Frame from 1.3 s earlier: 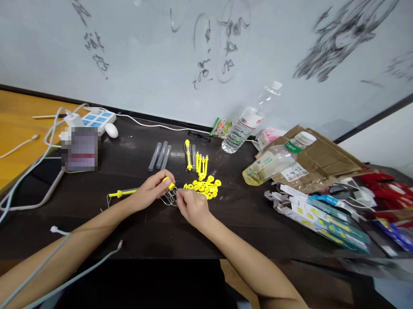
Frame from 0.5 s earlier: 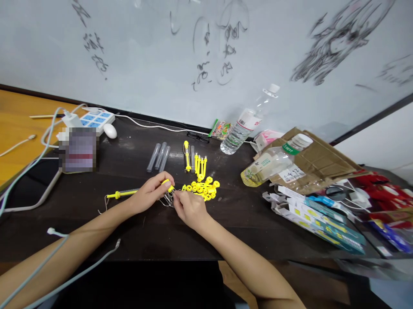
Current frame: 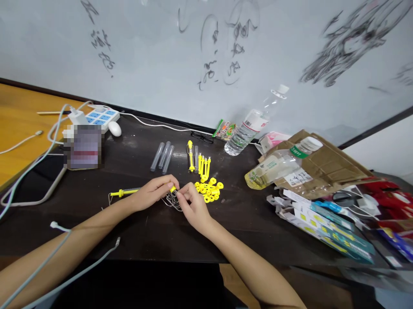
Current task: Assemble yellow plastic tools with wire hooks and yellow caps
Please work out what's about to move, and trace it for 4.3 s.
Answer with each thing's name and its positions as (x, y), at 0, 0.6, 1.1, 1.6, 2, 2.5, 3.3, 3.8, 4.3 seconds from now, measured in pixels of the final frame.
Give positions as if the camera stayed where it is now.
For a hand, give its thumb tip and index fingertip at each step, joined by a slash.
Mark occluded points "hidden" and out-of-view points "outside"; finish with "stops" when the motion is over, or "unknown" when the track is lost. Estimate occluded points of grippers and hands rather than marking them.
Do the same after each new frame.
yellow ring cap: (172, 188) (167, 186) (167, 185) (170, 189) (171, 191) (171, 189) (174, 206) (174, 203) (177, 200)
left hand: (175, 184)/(178, 190) (174, 194)/(175, 192) (174, 192)/(175, 189) (176, 196)/(177, 194) (178, 197)/(179, 195) (177, 196)/(176, 194) (180, 213)/(179, 208) (180, 210)/(175, 205) (180, 204)/(180, 200)
right hand: (178, 195)/(181, 199) (179, 194)/(182, 198) (177, 194)/(178, 196) (178, 196)/(175, 196) (180, 197)/(177, 197) (203, 185)/(204, 185) (212, 189)/(212, 189) (224, 193)/(225, 193) (225, 196)/(225, 196)

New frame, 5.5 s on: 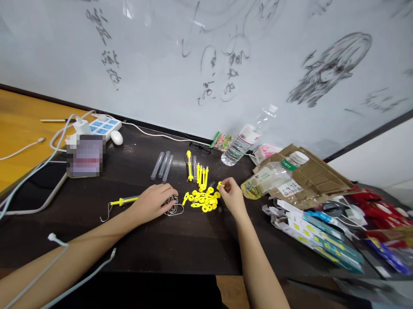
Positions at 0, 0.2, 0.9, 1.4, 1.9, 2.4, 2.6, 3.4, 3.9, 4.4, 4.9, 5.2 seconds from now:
yellow plastic rod with spring: (123, 201) (115, 203) (158, 195) (165, 194) (165, 193) (174, 196) (170, 195) (152, 176) (145, 177) (157, 184) (166, 199) (167, 200)
clear plastic tube: (134, 198) (143, 197) (170, 193) (186, 192) (187, 190) (192, 192) (194, 191) (182, 174) (171, 167) stops
short yellow connector stem: hidden hidden (172, 193) (189, 192) (190, 191) (195, 193) (193, 192) (167, 171) (160, 171) (169, 178) (178, 200) (181, 201)
metal wire hook: (106, 214) hidden hidden hidden hidden hidden hidden hidden hidden (136, 220) hidden hidden
left hand: (174, 201)/(177, 197) (168, 192)/(168, 191) (166, 198)/(167, 194) (172, 197)/(173, 194) (171, 196)/(169, 197) (174, 200)/(180, 193) (175, 199)/(182, 191) (159, 175)/(161, 178) (154, 172)/(158, 177) (165, 181)/(171, 181) (175, 200)/(179, 199) (177, 201)/(180, 201)
right hand: (221, 186)/(221, 186) (215, 190)/(216, 193) (196, 195)/(194, 188) (199, 192)/(198, 188) (210, 186)/(208, 184) (210, 187)/(208, 187) (212, 187)/(209, 186) (185, 154)/(189, 156) (175, 156)/(175, 158) (179, 173)/(173, 173) (178, 207)/(181, 197) (181, 207)/(182, 202)

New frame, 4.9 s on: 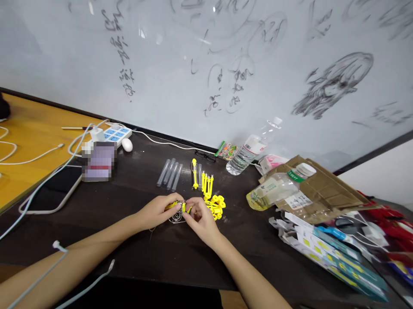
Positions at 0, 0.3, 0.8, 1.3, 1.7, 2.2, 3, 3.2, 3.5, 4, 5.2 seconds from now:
short yellow connector stem: (184, 207) (186, 208) (189, 205) (186, 206) (188, 208) (188, 209) (191, 210) (191, 210) (190, 209) (193, 209) hidden
left hand: (181, 206)/(185, 206) (183, 207)/(186, 208) (182, 206)/(184, 206) (181, 208)/(180, 206) (182, 210)/(185, 205) (181, 209)/(185, 207) (183, 207)/(184, 208) (182, 206)/(184, 207) (182, 208)/(183, 206) (182, 211)/(181, 209) (180, 214)/(180, 214)
right hand: (184, 214)/(186, 204) (187, 214)/(187, 209) (192, 210)/(189, 208) (189, 209)/(186, 210) (190, 205)/(190, 211) (191, 204)/(195, 211) (187, 211)/(187, 210) (187, 211)/(185, 208) (186, 211)/(184, 205) (189, 206)/(188, 210) unknown

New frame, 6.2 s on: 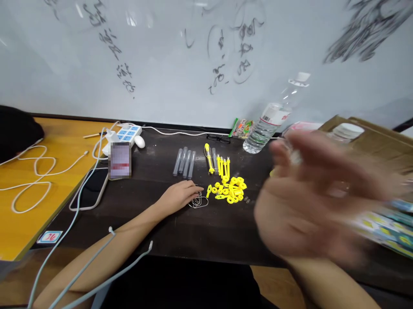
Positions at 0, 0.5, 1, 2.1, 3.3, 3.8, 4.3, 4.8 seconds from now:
yellow plastic rod with spring: hidden (186, 192) (191, 188) (194, 186) (199, 198) stops
left hand: (198, 195)/(204, 190) (195, 190)/(199, 182) (184, 173)/(184, 169) (192, 189)/(199, 180) (207, 213)/(192, 204) (206, 219)/(201, 205) (207, 220)/(201, 210) (207, 214)/(206, 212)
right hand: (227, 190)/(224, 172) (198, 204)/(198, 184) (195, 199)/(196, 202) (201, 196)/(202, 189) (203, 191)/(208, 201) (201, 193)/(206, 204) stops

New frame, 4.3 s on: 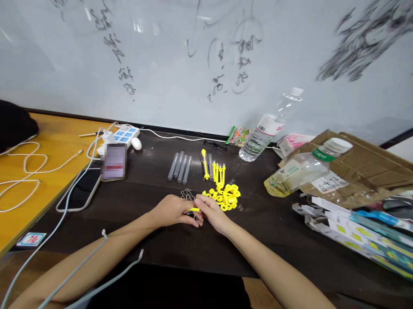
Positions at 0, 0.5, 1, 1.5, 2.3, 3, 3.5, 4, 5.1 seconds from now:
metal wire hook: hidden hidden hidden hidden hidden hidden (196, 212) hidden (200, 220)
left hand: (199, 227)/(194, 216) (199, 221)/(198, 219) (199, 218)/(200, 221) (200, 220)/(200, 219) (202, 215)/(203, 220) (200, 217)/(200, 219) (200, 220)/(196, 216) (200, 216)/(200, 218) (202, 230)/(199, 222)
right hand: (194, 200)/(199, 210) (197, 199)/(201, 210) (197, 197)/(201, 211) (197, 197)/(201, 211) (199, 196)/(204, 212) (198, 197)/(200, 211) (198, 196)/(199, 212) (199, 196)/(204, 216) (198, 200)/(204, 218)

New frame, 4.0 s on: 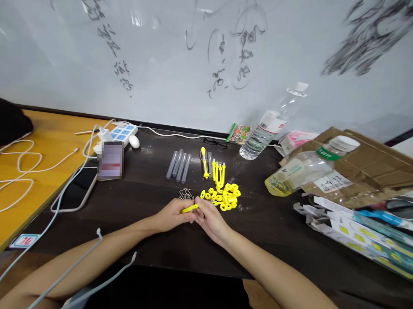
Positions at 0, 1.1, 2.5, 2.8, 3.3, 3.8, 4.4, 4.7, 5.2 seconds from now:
yellow plastic rod with spring: (190, 209) (191, 214) (193, 211) (193, 212) (178, 195) (182, 197) (191, 201) (197, 196) (186, 190)
metal wire hook: hidden (198, 222) hidden hidden (190, 197) hidden hidden hidden hidden
left hand: (198, 218)/(199, 219) (200, 232)/(197, 223) (202, 222)/(200, 223) (202, 222)/(195, 228) (181, 181)/(184, 194) (185, 183)/(191, 196) (195, 204)/(198, 188) (193, 198)/(198, 189) (188, 192)/(190, 194)
right hand: (198, 197)/(203, 217) (196, 201)/(202, 220) (199, 198)/(204, 219) (202, 193)/(206, 212) (190, 202)/(194, 208) (193, 202)/(191, 187) (189, 209)/(188, 205) (201, 196)/(201, 193) (210, 185)/(208, 186)

